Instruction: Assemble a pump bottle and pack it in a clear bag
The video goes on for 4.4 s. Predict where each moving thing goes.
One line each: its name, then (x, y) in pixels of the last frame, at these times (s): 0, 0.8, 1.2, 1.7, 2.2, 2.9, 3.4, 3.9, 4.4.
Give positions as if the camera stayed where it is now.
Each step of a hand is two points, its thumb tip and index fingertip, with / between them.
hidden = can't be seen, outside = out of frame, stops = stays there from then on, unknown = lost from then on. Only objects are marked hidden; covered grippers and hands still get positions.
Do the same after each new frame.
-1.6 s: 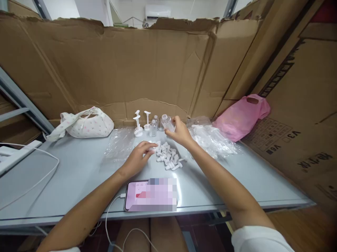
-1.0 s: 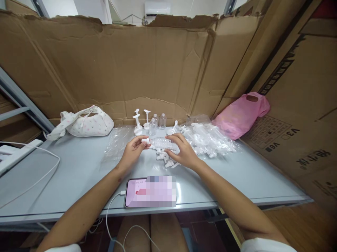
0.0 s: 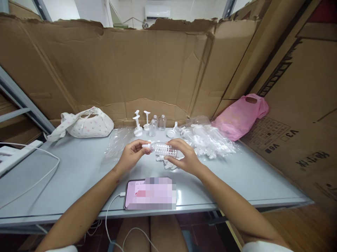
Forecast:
clear ribbed bottle: (164, 149) (164, 150) (164, 151) (166, 151) (163, 152) (166, 153) (167, 158) (172, 145) (178, 142)
small white nozzle tip: (146, 146) (146, 148) (150, 149) (152, 151) (150, 152) (154, 150) (157, 152) (160, 155) hidden
left hand: (151, 149)/(150, 145) (150, 149)/(151, 146) (151, 154)/(154, 149) (152, 154)/(154, 149) (150, 155)/(149, 152) (149, 152)/(154, 147) (160, 175)/(160, 180) (162, 157)/(158, 164) (138, 128)/(140, 121)
right hand: (166, 157)/(165, 145) (167, 158)/(166, 146) (169, 148)/(168, 153) (165, 157)/(166, 147) (164, 156)/(165, 149) (168, 141)/(166, 156) (167, 172)/(161, 145) (168, 147)/(171, 143) (170, 145)/(175, 137)

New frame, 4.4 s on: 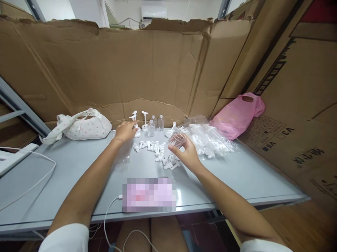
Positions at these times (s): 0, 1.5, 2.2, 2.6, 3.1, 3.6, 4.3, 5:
clear ribbed bottle: (176, 142) (166, 154) (170, 159) (165, 154) (169, 157) (166, 156) (166, 164) (170, 174)
white pump plunger with cap: (136, 127) (147, 149) (153, 152) (151, 150) (154, 153) (149, 151) (154, 161) (154, 159)
left hand: (137, 128)/(138, 122) (160, 150)/(158, 141) (162, 155)/(162, 147) (160, 149)/(159, 144) (163, 154)/(162, 148) (161, 150)/(158, 142) (163, 165)/(163, 159) (162, 160)/(162, 151)
right hand: (168, 146)/(174, 138) (163, 157)/(163, 148) (160, 164)/(164, 153) (164, 157)/(163, 152) (160, 162)/(163, 154) (161, 158)/(163, 150) (160, 166)/(162, 159) (165, 156)/(153, 168)

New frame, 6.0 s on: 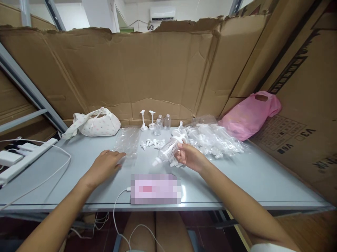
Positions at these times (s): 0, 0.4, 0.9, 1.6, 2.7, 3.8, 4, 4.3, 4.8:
clear ribbed bottle: (168, 150) (163, 148) (165, 152) (185, 143) (175, 148) (179, 165) (177, 166) (174, 167) (179, 157)
white pump plunger with cap: (180, 139) (178, 142) (181, 143) (202, 136) (196, 141) (189, 148) (186, 146) (177, 143) (188, 135)
clear plastic bag: (126, 143) (126, 144) (119, 148) (98, 145) (167, 201) (170, 207) (172, 207) (172, 201) (166, 191)
small white nozzle tip: (155, 163) (149, 153) (150, 160) (167, 151) (158, 155) hidden hidden hidden hidden
left hand: (119, 163)/(126, 157) (118, 160)/(119, 162) (96, 147)/(96, 148) (88, 122)/(82, 131) (163, 153)/(157, 151) (173, 164)/(164, 162) (174, 162)/(164, 161) (173, 158)/(165, 156) (160, 148)/(171, 140)
right hand: (176, 146)/(176, 144) (178, 146)/(174, 137) (192, 134)/(173, 139) (210, 125)/(194, 130) (213, 132)/(192, 136) (199, 138)/(186, 150) (189, 147)/(177, 148) (175, 151)/(173, 143) (184, 142)/(182, 137)

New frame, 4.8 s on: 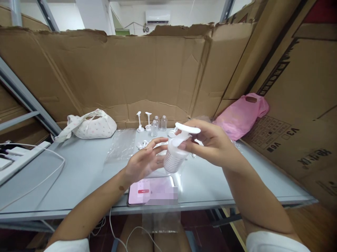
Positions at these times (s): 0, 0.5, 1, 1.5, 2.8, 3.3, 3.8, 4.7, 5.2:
clear ribbed bottle: (174, 158) (172, 165) (166, 173) (162, 189) (196, 141) (193, 145) (189, 151) (184, 175) (183, 173)
white pump plunger with cap: (182, 137) (174, 142) (171, 151) (170, 167) (204, 120) (198, 124) (184, 132) (168, 162) (169, 160)
clear plastic bag: (162, 193) (156, 198) (151, 189) (150, 189) (202, 119) (197, 122) (181, 138) (172, 170) (171, 168)
handful of white nozzle tips: hidden hidden hidden hidden (172, 160) (171, 159) (163, 152) (142, 139) (147, 145)
left hand: (156, 150)/(167, 141) (160, 146)/(174, 139) (153, 142)/(168, 132) (150, 139)/(166, 129) (182, 174)/(188, 163) (176, 163)/(174, 161) (166, 153)/(166, 153) (148, 135)/(148, 137) (147, 141)/(148, 146)
right hand: (179, 144)/(177, 138) (170, 150)/(173, 145) (165, 161)/(168, 151) (169, 180)/(166, 166) (202, 129)/(193, 125) (194, 136)/(189, 129) (184, 142)/(180, 139) (174, 175)/(169, 168) (175, 173)/(170, 166)

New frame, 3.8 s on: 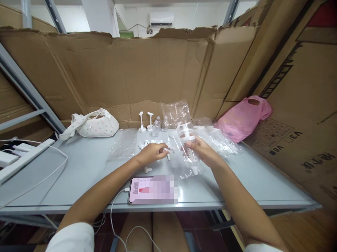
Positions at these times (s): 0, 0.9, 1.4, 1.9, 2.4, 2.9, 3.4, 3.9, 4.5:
clear ribbed bottle: (190, 151) (185, 174) (184, 173) (184, 172) (184, 171) (189, 158) (189, 153) (187, 164) (186, 158)
white pump plunger with cap: (186, 132) (169, 161) (170, 160) (170, 159) (171, 158) (187, 139) (190, 138) (175, 148) (182, 143)
clear plastic bag: (182, 139) (173, 169) (172, 168) (173, 167) (173, 167) (181, 137) (184, 130) (175, 154) (177, 145)
handful of white nozzle tips: (164, 152) (144, 138) (149, 144) (190, 180) (194, 181) (189, 172) (183, 166) (190, 184) (186, 177)
small white nozzle tip: (148, 169) (148, 169) (148, 169) (148, 169) (148, 169) (148, 169) (154, 161) (142, 133) hidden
left hand: (168, 153)/(167, 153) (150, 135)/(150, 137) (149, 140)/(150, 145) (146, 146)/(148, 137) (151, 144)/(152, 144) (143, 136)/(141, 142) (155, 166)/(159, 164) (143, 135)/(141, 132) (151, 143)/(153, 141)
right hand: (185, 142)/(182, 139) (175, 174)/(170, 167) (176, 172)/(171, 165) (175, 173)/(171, 166) (176, 171)/(171, 165) (187, 155)/(181, 143) (185, 152)/(185, 138) (177, 160)/(174, 154) (181, 153)/(177, 146)

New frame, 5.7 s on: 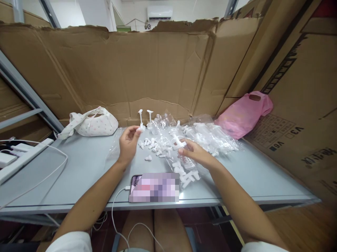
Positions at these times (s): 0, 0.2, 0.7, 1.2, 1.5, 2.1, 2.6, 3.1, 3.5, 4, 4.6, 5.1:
clear ribbed bottle: (185, 157) (184, 165) (183, 167) (179, 163) (170, 176) (173, 176) (168, 177) (166, 179) (166, 181) (166, 179) (166, 183) (163, 178)
white pump plunger with cap: (177, 141) (173, 150) (170, 153) (174, 147) (168, 157) (168, 158) (168, 159) (167, 163) (166, 165) (165, 162) (166, 166) (165, 159)
clear plastic bag: (176, 148) (174, 157) (172, 159) (171, 151) (168, 168) (168, 172) (164, 168) (162, 170) (162, 171) (162, 172) (163, 175) (161, 170)
handful of white nozzle tips: (187, 176) (189, 183) (187, 185) (182, 182) (173, 197) (169, 198) (160, 194) (156, 194) (155, 196) (157, 197) (158, 201) (154, 194)
left hand: (140, 131)/(140, 128) (141, 131)/(141, 130) (148, 137)/(151, 130) (151, 138)/(144, 126) (154, 142)/(150, 130) (154, 144)/(155, 132) (147, 137)/(148, 129) (140, 144)/(148, 147) (137, 144)/(149, 149) (149, 144)/(149, 132) (156, 148)/(155, 135) (155, 140)/(147, 129)
right hand: (177, 150)/(176, 147) (175, 159)/(174, 157) (174, 164)/(170, 159) (175, 159)/(169, 150) (171, 168)/(163, 161) (175, 135)/(172, 135) (176, 132)/(179, 133) (184, 139)/(175, 144) (184, 139)/(174, 144) (174, 143)/(175, 142) (166, 148)/(168, 131) (168, 141)/(169, 135)

